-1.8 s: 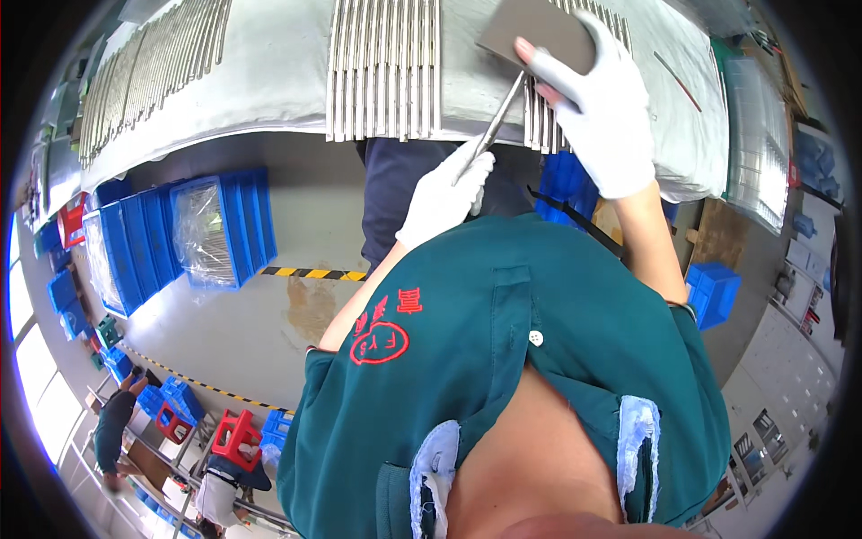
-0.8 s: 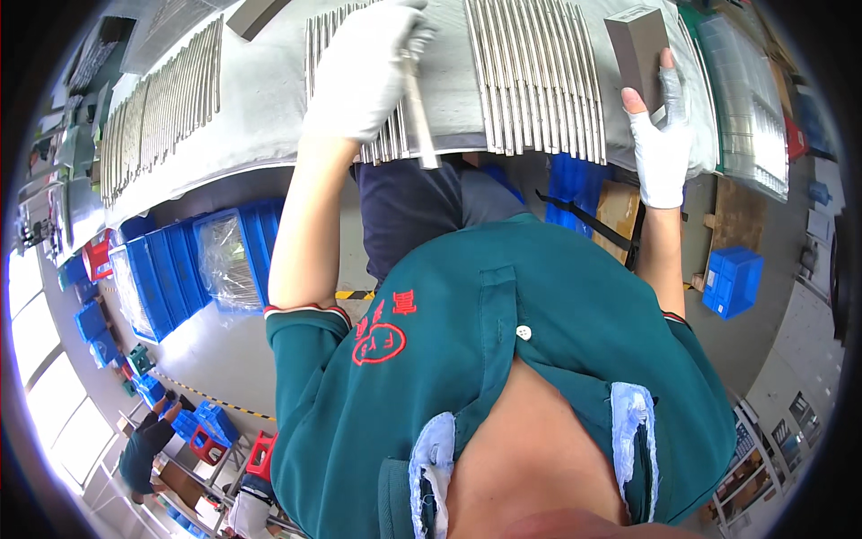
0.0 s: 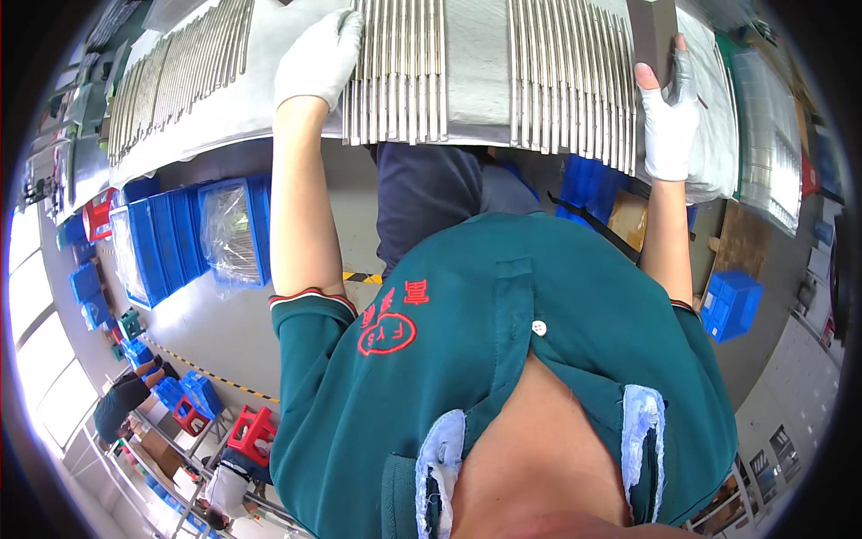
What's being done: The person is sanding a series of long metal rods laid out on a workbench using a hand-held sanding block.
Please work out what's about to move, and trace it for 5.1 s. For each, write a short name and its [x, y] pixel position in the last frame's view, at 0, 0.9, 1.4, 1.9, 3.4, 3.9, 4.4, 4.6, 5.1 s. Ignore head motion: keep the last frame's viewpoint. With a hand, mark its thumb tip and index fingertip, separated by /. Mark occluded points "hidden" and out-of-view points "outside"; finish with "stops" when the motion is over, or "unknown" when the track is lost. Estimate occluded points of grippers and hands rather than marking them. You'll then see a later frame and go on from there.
gray-brown sanding block: [653, 38] [651, 39] [647, 41] [578, 42] [592, 43] [592, 43] [592, 43] [592, 43] [587, 53]
long tapered metal rod: hidden hidden hidden hidden hidden [385, 101] [484, 65] [527, 106] [505, 106]
bunch of metal rods: [397, 70] [452, 74] [452, 74] [452, 74] [424, 89] [421, 77] [411, 70] stops
left hand: [359, 21]/[347, 18] [448, 145]/[453, 163] [446, 123]/[449, 148] [424, 141]/[440, 154] [402, 133]/[409, 146] [386, 145]/[390, 162] [456, 125]/[457, 121] [492, 159]/[506, 189] [481, 153]/[504, 184]
right hand: [642, 63]/[679, 43] [636, 66]/[669, 43] [630, 67]/[662, 42] [561, 83]/[572, 14] [361, 80]/[335, 52] [388, 92]/[334, 71] [500, 15]/[474, 0] [588, 34]/outside [588, 81]/[595, 26]

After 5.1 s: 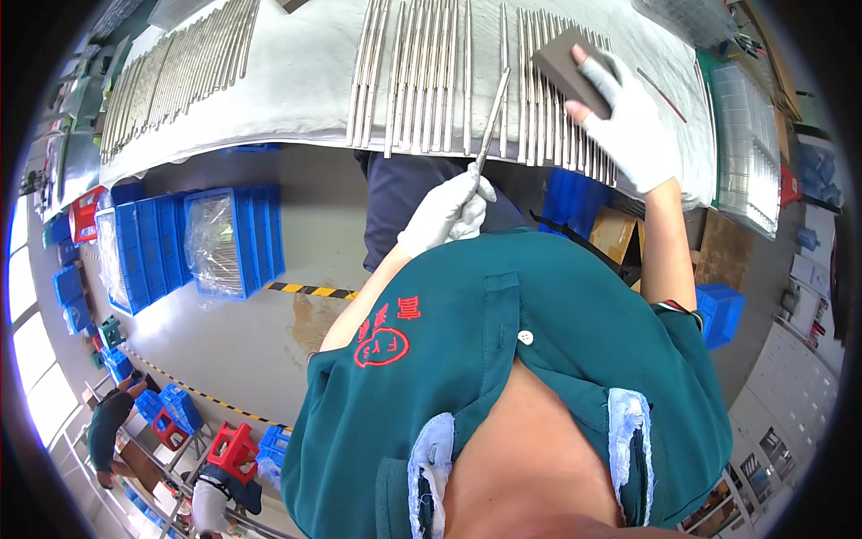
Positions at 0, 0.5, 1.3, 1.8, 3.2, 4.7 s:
gray-brown sanding block: [572, 71] [514, 55] [512, 57] [577, 104] [566, 105] [535, 72]
long tapered metal rod: [493, 121] [494, 126] [499, 128] [506, 129] [505, 142] [501, 144]
left hand: [468, 166]/[489, 197] [474, 170]/[494, 169] [478, 171]/[485, 167] [486, 174]/[492, 168] [480, 178]/[477, 162] [479, 184]/[473, 153]
right hand: [573, 98]/[581, 45] [531, 103]/[485, 62] [539, 111]/[499, 73] [580, 142]/[550, 103] [565, 140]/[526, 99] [554, 130]/[521, 92]

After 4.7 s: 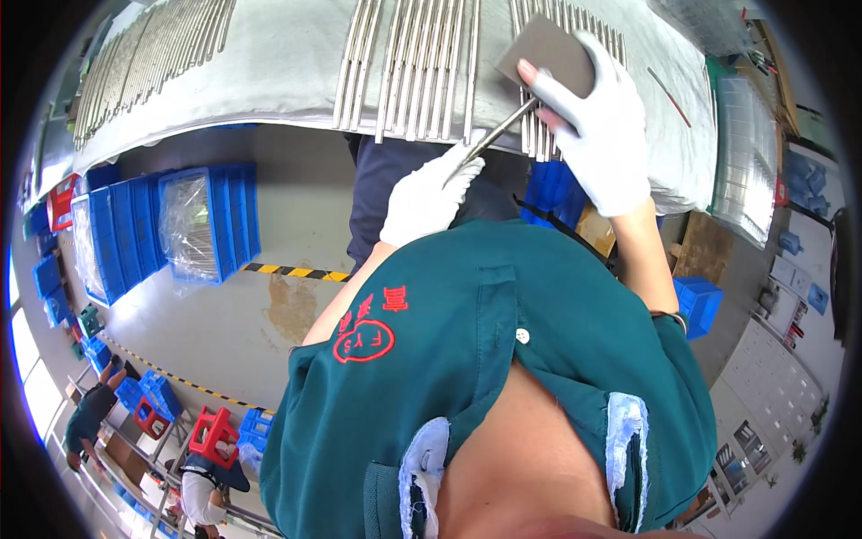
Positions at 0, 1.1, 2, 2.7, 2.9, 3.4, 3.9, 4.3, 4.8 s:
gray-brown sanding block: [545, 61] [580, 103] [668, 98] [663, 96] [662, 95] [647, 84] [609, 75] [598, 72] [571, 64]
long tapered metal rod: [498, 131] [494, 132] [331, 70] [365, 62] stops
bunch of metal rods: [412, 67] [412, 67] [412, 67] [447, 67] stops
left hand: [473, 172]/[468, 139] [458, 172]/[453, 143] [344, 12]/outside [385, 8]/[382, 2] [438, 148]/[426, 173] [430, 124]/[441, 156] [445, 126]/[446, 158] [459, 146]/[446, 162] [471, 167]/[446, 107]
right hand: [558, 122]/[530, 80] [589, 150]/[555, 106] [636, 108]/[686, 95] [628, 107]/[678, 87] [628, 109]/[677, 88] [626, 102]/[662, 69] [593, 102]/[625, 56] [523, 119]/[520, 52] [596, 89]/[573, 56]

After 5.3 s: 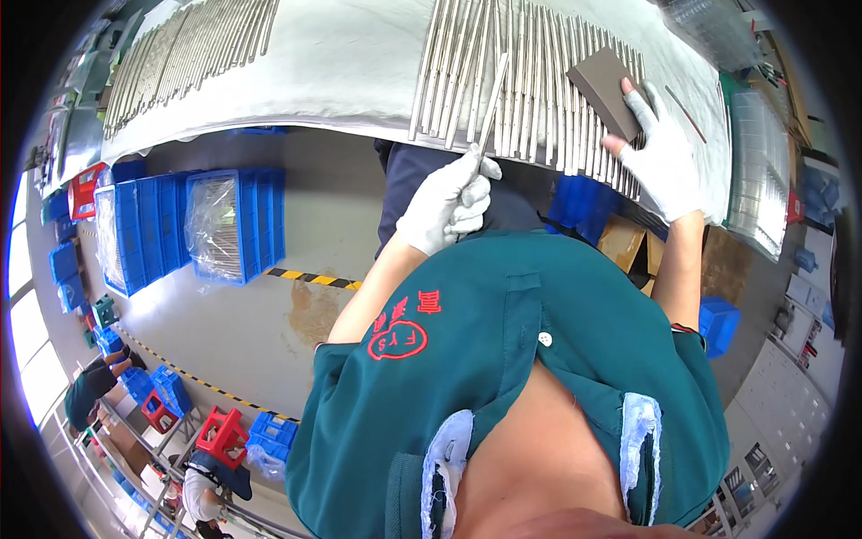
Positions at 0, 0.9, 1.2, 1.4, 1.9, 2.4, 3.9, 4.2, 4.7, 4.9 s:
gray-brown sanding block: [606, 92] [535, 88] [536, 76] [520, 51] [504, 65] [543, 66] [583, 84] [560, 77] [563, 84] [488, 64]
long tapered metal rod: [492, 108] [495, 130] [500, 122] [502, 114] [499, 122] [502, 117] [499, 112] [497, 118] [491, 112] [484, 121]
left hand: [470, 147]/[494, 175] [481, 152]/[489, 164] [483, 149]/[491, 166] [483, 150]/[491, 168] [481, 150]/[487, 169] [480, 151]/[488, 171] [473, 152]/[481, 169] [470, 152]/[485, 160] [468, 153]/[490, 156] [465, 151]/[465, 162]
right hand: [613, 135]/[629, 80] [550, 120]/[501, 90] [557, 117]/[514, 88] [560, 102]/[517, 70] [555, 117]/[511, 85] [564, 102]/[522, 74] [602, 133]/[573, 95] [591, 122]/[552, 87] [585, 133]/[551, 99] [542, 108]/[491, 81]

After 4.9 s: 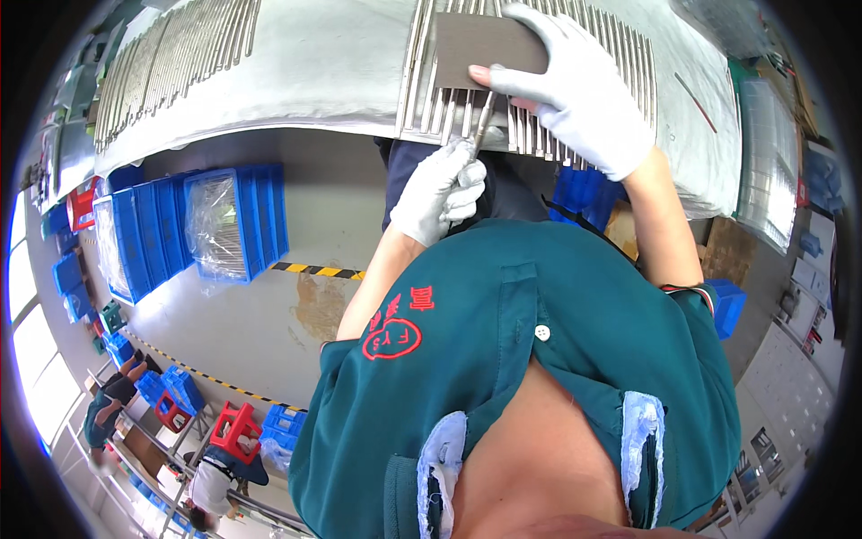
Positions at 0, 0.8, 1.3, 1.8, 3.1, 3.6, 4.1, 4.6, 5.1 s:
gray-brown sanding block: [489, 53] [481, 57] [723, 70] [677, 67] [574, 74] [565, 98] [484, 112] [558, 94] [528, 102]
long tapered metal rod: [486, 110] [483, 110] [345, 81] [376, 58] [402, 71] stops
long tapered metal rod: hidden hidden hidden hidden hidden [510, 84] [511, 152] [512, 93] [520, 147]
left hand: [468, 144]/[468, 156] [469, 139]/[486, 148] [341, 134]/[367, 125] [378, 28]/[401, 4] [506, 144]/[509, 167] [516, 152]/[520, 186] [521, 157]/[520, 193] [523, 158]/[525, 196] [529, 163]/[526, 200]
right hand: [547, 98]/[493, 72] [540, 100]/[487, 77] [711, 92]/[732, 73] [666, 97]/[702, 67] [588, 122]/[576, 77] [581, 145]/[543, 110] [553, 160]/[503, 132] [567, 143]/[527, 103] [579, 156]/[537, 125]

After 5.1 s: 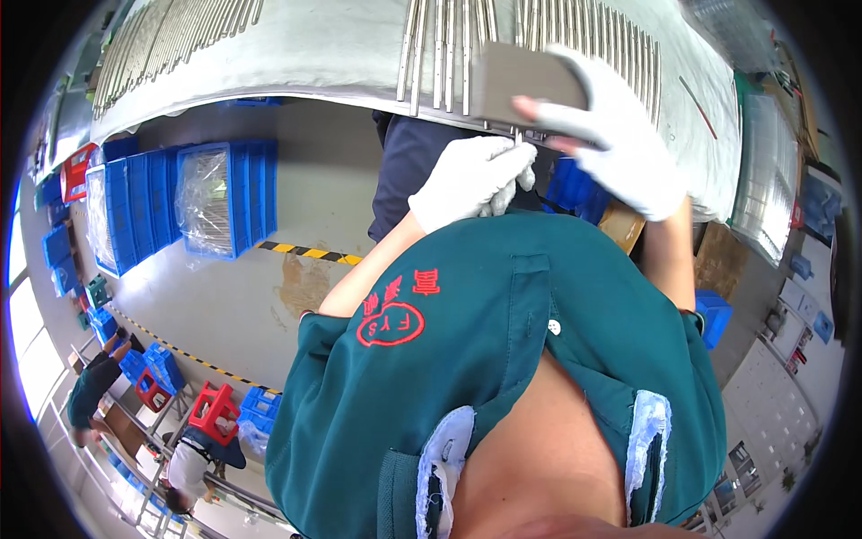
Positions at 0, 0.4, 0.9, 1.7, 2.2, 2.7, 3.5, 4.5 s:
gray-brown sanding block: [531, 88] [508, 88] [577, 79] [646, 71] [667, 65] [657, 63] [593, 76] [520, 22]
long tapered metal rod: [407, 47] [407, 47] [407, 47] [407, 47] [413, 43] [441, 45] hidden hidden
long tapered metal rod: [519, 132] [516, 134] [512, 71] stops
long tapered metal rod: hidden hidden hidden hidden hidden hidden [614, 47] [429, 68]
bunch of metal rods: [450, 54] [450, 54] [450, 54] [450, 54] [454, 53] [490, 61] stops
left hand: [528, 147]/[522, 184] [528, 156]/[518, 187] [515, 141]/[525, 181] [519, 136]/[508, 172] outside [406, 81]/[414, 97] [488, 112]/[462, 56] [407, 117]/[427, 115]
right hand: [578, 146]/[538, 110] [562, 137]/[520, 100] [595, 133]/[565, 89] [650, 119]/[663, 61] [700, 102]/[659, 64] [670, 97]/[658, 65] [592, 50]/[566, 25] [533, 72]/[500, 19]

